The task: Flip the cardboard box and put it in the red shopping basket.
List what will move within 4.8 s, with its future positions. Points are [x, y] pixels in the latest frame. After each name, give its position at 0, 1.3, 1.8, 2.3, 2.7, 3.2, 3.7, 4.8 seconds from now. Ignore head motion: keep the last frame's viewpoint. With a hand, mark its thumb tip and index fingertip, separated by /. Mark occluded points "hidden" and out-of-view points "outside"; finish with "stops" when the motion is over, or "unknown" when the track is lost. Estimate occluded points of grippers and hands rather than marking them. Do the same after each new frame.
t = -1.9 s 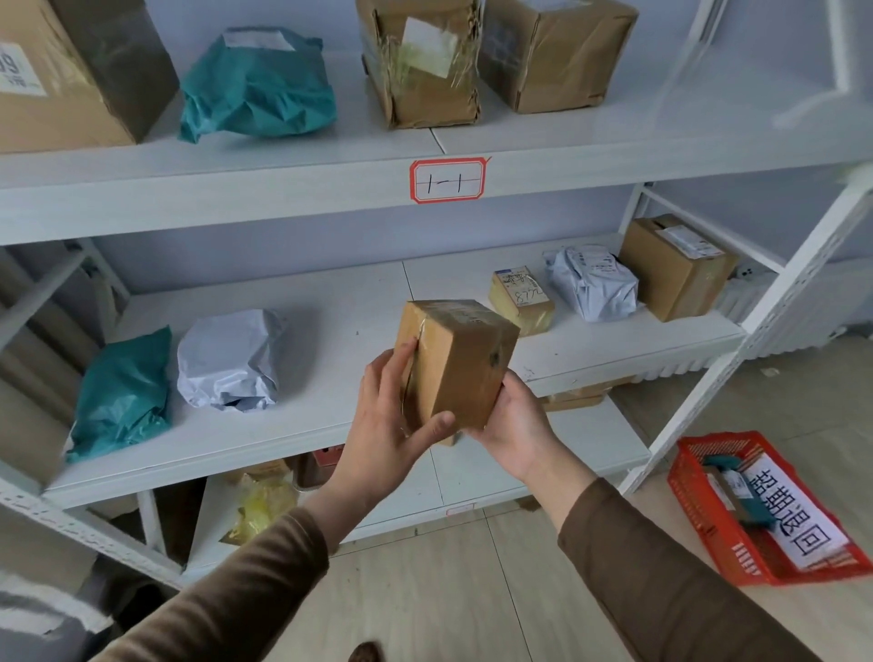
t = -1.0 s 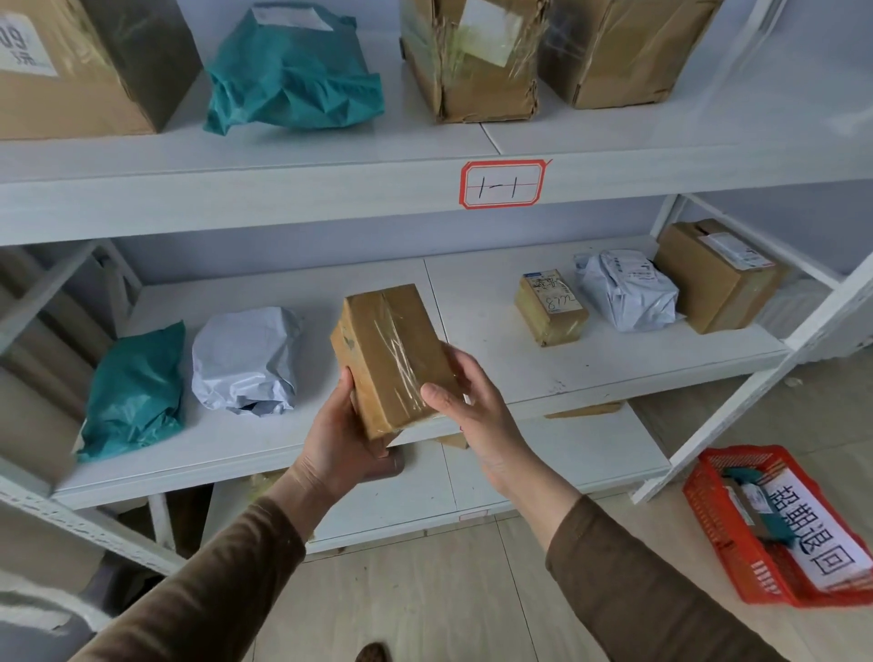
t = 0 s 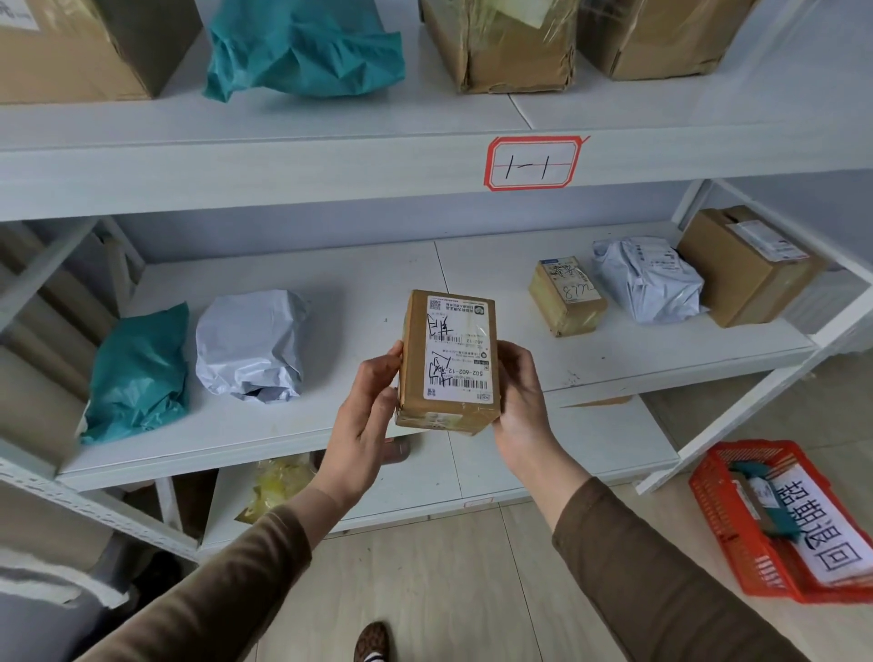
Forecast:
small cardboard box with white label: [449, 360] [603, 389] outside outside outside outside outside [809, 559]
left hand: [391, 386]/[402, 357] [567, 373]/[544, 357] outside/[840, 489] outside outside outside outside [803, 567]/[787, 564]
right hand: [491, 356]/[487, 344] [642, 406]/[626, 403] outside outside outside outside outside [837, 568]/[821, 564]

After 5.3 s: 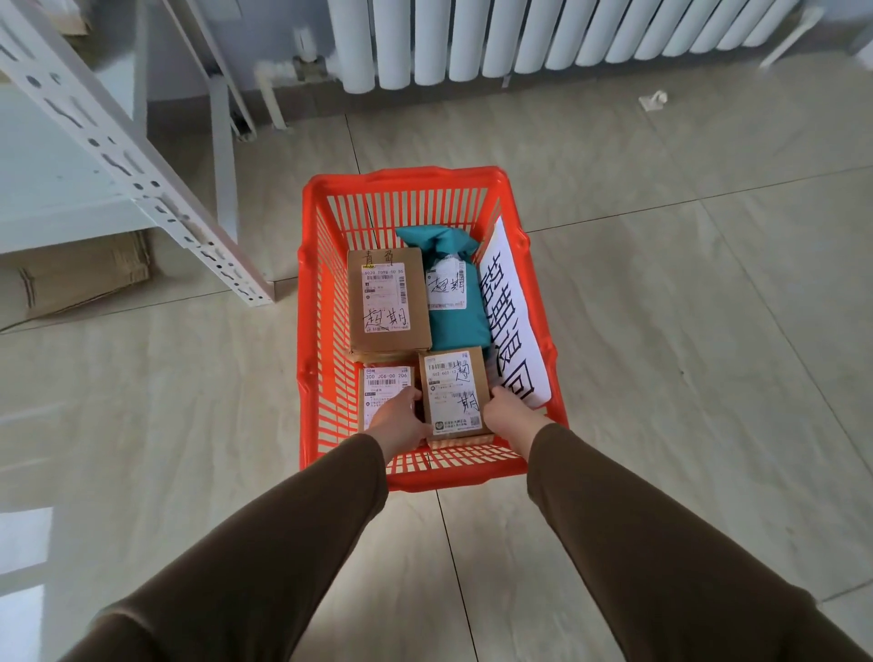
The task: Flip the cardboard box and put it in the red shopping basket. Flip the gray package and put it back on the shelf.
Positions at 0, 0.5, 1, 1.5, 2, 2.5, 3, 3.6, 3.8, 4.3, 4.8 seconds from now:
left hand: [435, 428]/[421, 396] [432, 389]/[420, 371] unknown
right hand: [493, 414]/[494, 405] [474, 365]/[466, 362] unknown

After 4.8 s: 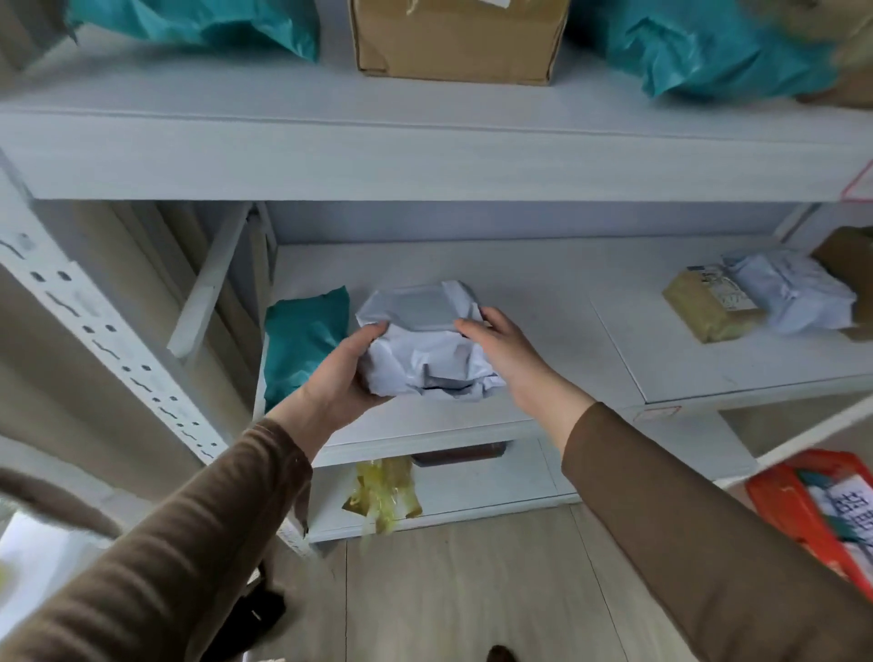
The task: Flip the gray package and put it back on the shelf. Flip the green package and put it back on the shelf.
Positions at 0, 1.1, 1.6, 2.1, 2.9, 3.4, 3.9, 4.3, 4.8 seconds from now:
gray plastic mailer package: [426, 341] [464, 339] [467, 367] [461, 350] [443, 318] stops
green plastic mailer package: [304, 343] [304, 343] [304, 343] [304, 343] [304, 343] [304, 343] [317, 363] [330, 356] [366, 314]
left hand: [390, 327]/[397, 333] [405, 347]/[404, 310] [413, 366]/[444, 337] [415, 357]/[417, 375] [438, 347]/[420, 347] [355, 332]/[334, 306] [294, 381]/[282, 380] [287, 348]/[303, 368] [349, 336]/[334, 307]
right hand: [454, 319]/[458, 322] [577, 316]/[519, 306] [528, 372]/[491, 377] [485, 359]/[485, 370] [468, 349]/[468, 336] [408, 317]/[406, 289] [334, 371]/[349, 370] [358, 366]/[355, 338] [448, 330]/[430, 335]

